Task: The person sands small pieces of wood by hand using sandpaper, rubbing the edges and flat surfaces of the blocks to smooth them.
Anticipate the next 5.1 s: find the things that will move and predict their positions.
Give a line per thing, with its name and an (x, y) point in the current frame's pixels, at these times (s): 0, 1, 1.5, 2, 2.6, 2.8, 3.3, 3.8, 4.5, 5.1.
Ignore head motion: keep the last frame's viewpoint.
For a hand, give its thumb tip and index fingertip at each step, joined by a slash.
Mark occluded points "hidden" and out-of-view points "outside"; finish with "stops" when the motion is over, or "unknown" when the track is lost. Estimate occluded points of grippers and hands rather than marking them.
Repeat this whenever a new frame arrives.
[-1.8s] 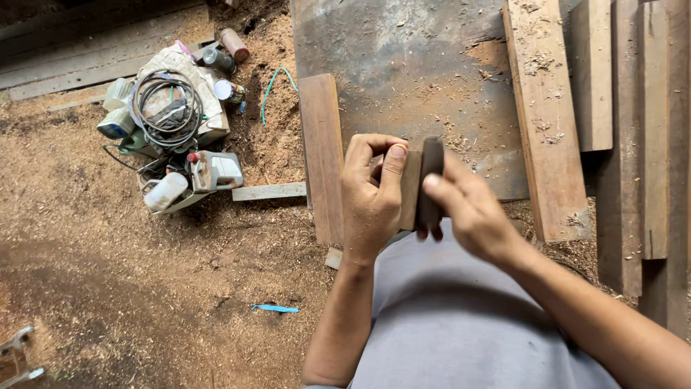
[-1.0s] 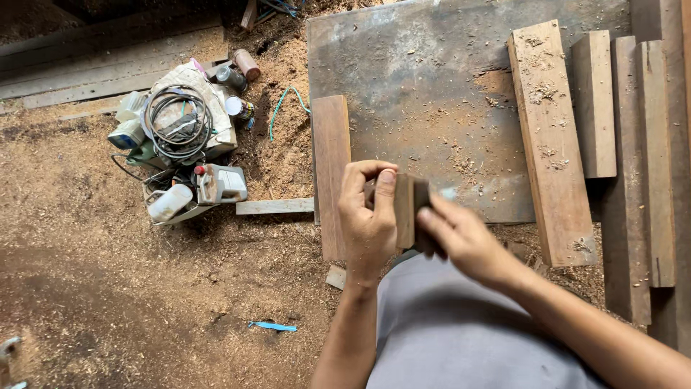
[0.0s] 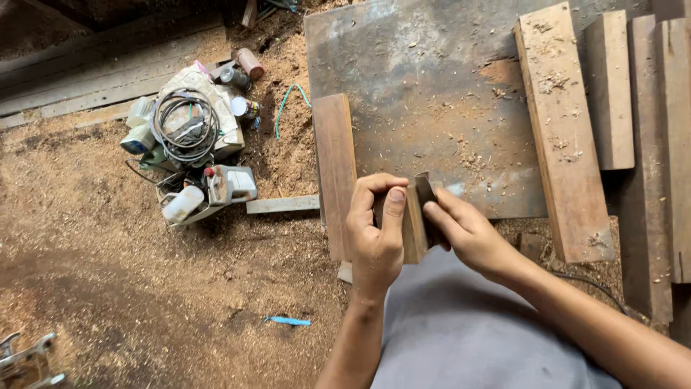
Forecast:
tapered wooden block: (411, 221) (409, 228) (412, 236) (432, 233) (436, 235) (438, 235) (435, 229) (449, 213) (447, 204) (443, 196)
dark piece of sandpaper: (428, 205) (433, 230) (440, 233) (452, 228) (455, 224) (459, 225) (455, 238) (457, 224) (462, 216) (469, 212)
left hand: (397, 188)/(402, 185) (391, 194)/(394, 191) (400, 202)/(405, 200) (426, 197)/(426, 191) (431, 196)/(428, 190) (430, 196)/(429, 192) (426, 192)/(423, 187) (445, 180)/(445, 162) (435, 166)/(447, 158) (423, 167)/(432, 157)
right hand: (428, 207)/(414, 202) (438, 240)/(433, 231) (441, 259)/(441, 241) (461, 266)/(454, 245) (464, 248)/(452, 206) (461, 242)/(449, 205) (468, 252)/(464, 209) (463, 248)/(458, 203) (464, 234)/(463, 191) (474, 237)/(467, 191)

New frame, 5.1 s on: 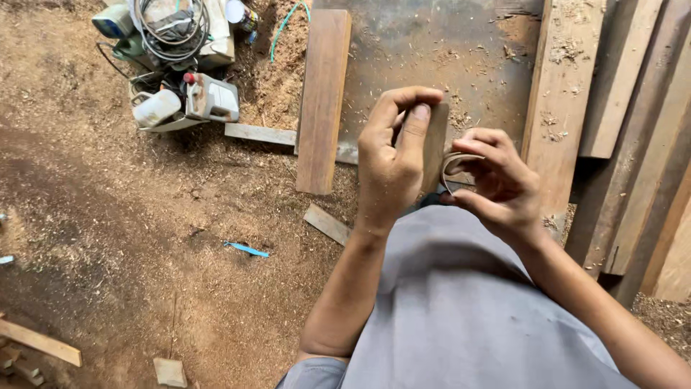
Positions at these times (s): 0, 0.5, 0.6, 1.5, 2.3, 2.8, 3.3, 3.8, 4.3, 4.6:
tapered wooden block: (433, 146) (422, 141) (420, 145) (394, 147) (391, 154) (456, 142) (458, 155) (469, 155) (450, 123) (437, 128)
dark piece of sandpaper: (455, 173) (450, 157) (452, 160) (422, 157) (407, 158) (445, 156) (436, 171) (441, 181) (479, 155) (462, 150)
left hand: (421, 108)/(433, 99) (407, 125)/(417, 91) (405, 124)/(419, 97) (395, 143)/(398, 114) (377, 140)/(383, 112) (478, 215)/(433, 96) (470, 228)/(474, 131) (473, 222)/(469, 113) (463, 151)/(469, 104) (452, 110)/(448, 98)
right hand: (451, 200)/(459, 150) (443, 176)/(450, 124) (450, 179)/(456, 127) (432, 168)/(426, 153) (415, 162)/(409, 147) (450, 194)/(443, 185) (451, 182)/(441, 176) (452, 207)/(448, 192) (470, 174)/(483, 162) (439, 173)/(470, 141)

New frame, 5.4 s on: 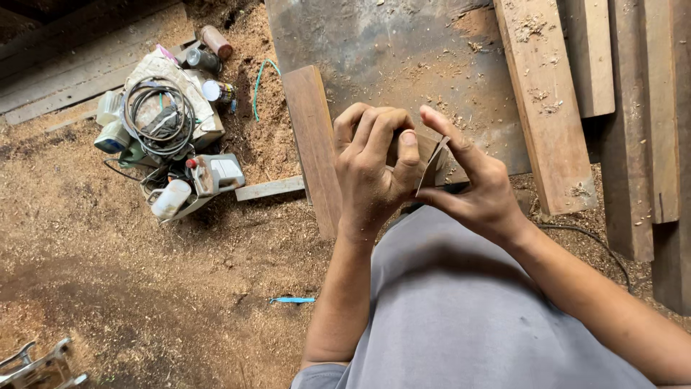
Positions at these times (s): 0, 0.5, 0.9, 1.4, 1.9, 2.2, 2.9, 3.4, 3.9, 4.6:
tapered wooden block: (424, 155) (418, 155) (414, 158) (411, 158) (409, 155) (405, 152) (401, 155) (402, 165) (403, 169) (406, 163)
dark piece of sandpaper: (434, 164) (437, 159) (433, 162) (424, 164) (429, 161) (422, 158) (415, 163) (422, 168) (425, 173) (437, 158)
left hand: (406, 135)/(406, 126) (396, 126)/(403, 127) (389, 129)/(396, 130) (388, 133)/(396, 131) (380, 130)/(389, 130) (378, 128)/(386, 129) (378, 128)/(386, 130) (374, 143)/(382, 145) stops
right hand: (416, 199)/(436, 119) (410, 186)/(425, 109) (416, 190)/(426, 121) (418, 193)/(429, 120) (421, 179)/(418, 118) (413, 183)/(419, 121) (408, 189)/(415, 118) (417, 194)/(402, 127) (419, 203)/(398, 138) (425, 190)/(419, 131)

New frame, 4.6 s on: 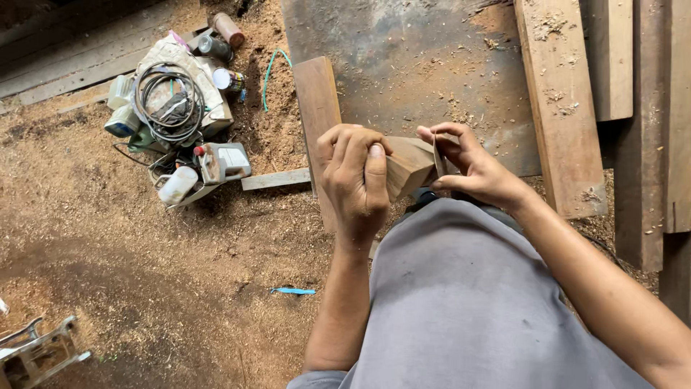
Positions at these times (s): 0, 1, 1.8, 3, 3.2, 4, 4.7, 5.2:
tapered wooden block: (406, 165) (435, 185) (415, 190) (415, 185) (407, 193) (393, 192) (386, 193) (401, 198)
dark piece of sandpaper: (441, 158) (451, 172) (435, 184) (432, 207) (425, 189) (431, 204) (412, 186) (429, 193)
left hand: (375, 147)/(384, 150) (426, 152)/(438, 145) (393, 166)/(397, 152) (395, 165)/(399, 156) (393, 160)/(398, 152) (372, 167)/(375, 155) (366, 163)/(365, 151) (386, 183)/(371, 133)
right hand: (428, 190)/(423, 129) (453, 163)/(438, 157) (426, 162)/(425, 170) (428, 188)/(417, 195) (426, 174)/(420, 182) (428, 192)/(420, 196) (414, 183)/(416, 195) (423, 219)/(422, 201)

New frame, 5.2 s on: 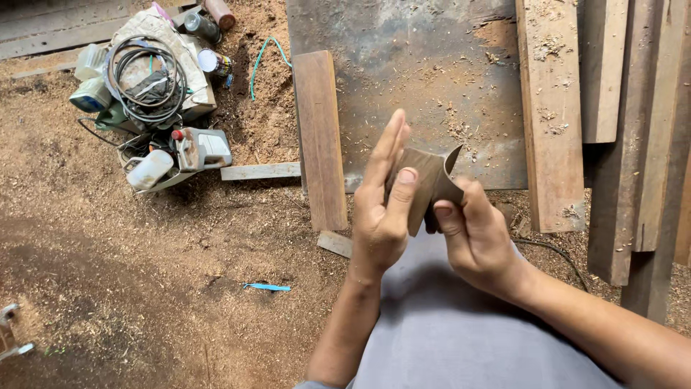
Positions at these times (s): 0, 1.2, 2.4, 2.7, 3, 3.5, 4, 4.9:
tapered wooden block: (421, 186) (476, 158) (445, 201) (443, 199) (449, 199) (444, 178) (470, 184) (483, 162)
dark piece of sandpaper: (447, 184) (453, 203) (469, 191) (434, 201) (486, 181) (479, 177) (473, 185) (466, 160)
left hand: (408, 168)/(396, 115) (497, 222)/(494, 150) (468, 227)/(461, 168) (463, 225)/(461, 159) (451, 235)/(457, 173) (446, 161)/(425, 128) (467, 164)/(441, 129) (440, 173)/(429, 146)
right hand: (439, 210)/(439, 192) (464, 203)/(452, 198) (492, 220)/(488, 219) (455, 235)/(450, 229) (514, 218)/(511, 212) (505, 174)/(494, 172) (474, 175)/(461, 169) (466, 158)/(461, 152)

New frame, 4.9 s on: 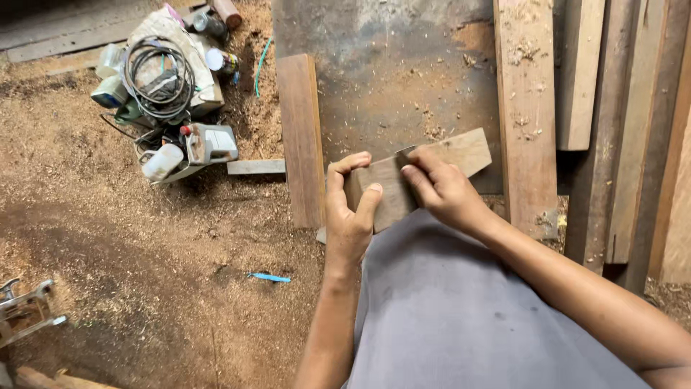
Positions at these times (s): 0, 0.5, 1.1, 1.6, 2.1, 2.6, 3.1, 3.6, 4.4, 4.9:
tapered wooden block: (416, 177) (413, 182) (412, 183) (413, 183) (392, 180) (401, 177) (409, 181) (415, 175) (411, 166) (400, 174)
dark piece of sandpaper: (409, 173) (434, 172) (415, 179) (443, 150) (413, 172) (402, 181) (440, 164) (404, 186) (399, 189) (420, 179)
left hand: (374, 187)/(365, 161) (365, 170)/(371, 156) (369, 170)/(379, 158) (357, 171)/(370, 160) (350, 172)/(362, 160) (351, 173)/(364, 160) (359, 179)/(370, 163) (356, 182)/(369, 163) (351, 174)/(350, 154) (343, 169)/(342, 156)
right hand: (408, 171)/(406, 164) (431, 147)/(434, 146) (425, 189)/(420, 181) (438, 145)/(439, 144) (424, 186)/(414, 177) (416, 196)/(411, 189) (446, 164)/(440, 158) (416, 210)/(413, 206) (413, 222)/(408, 215) (426, 195)/(418, 193)

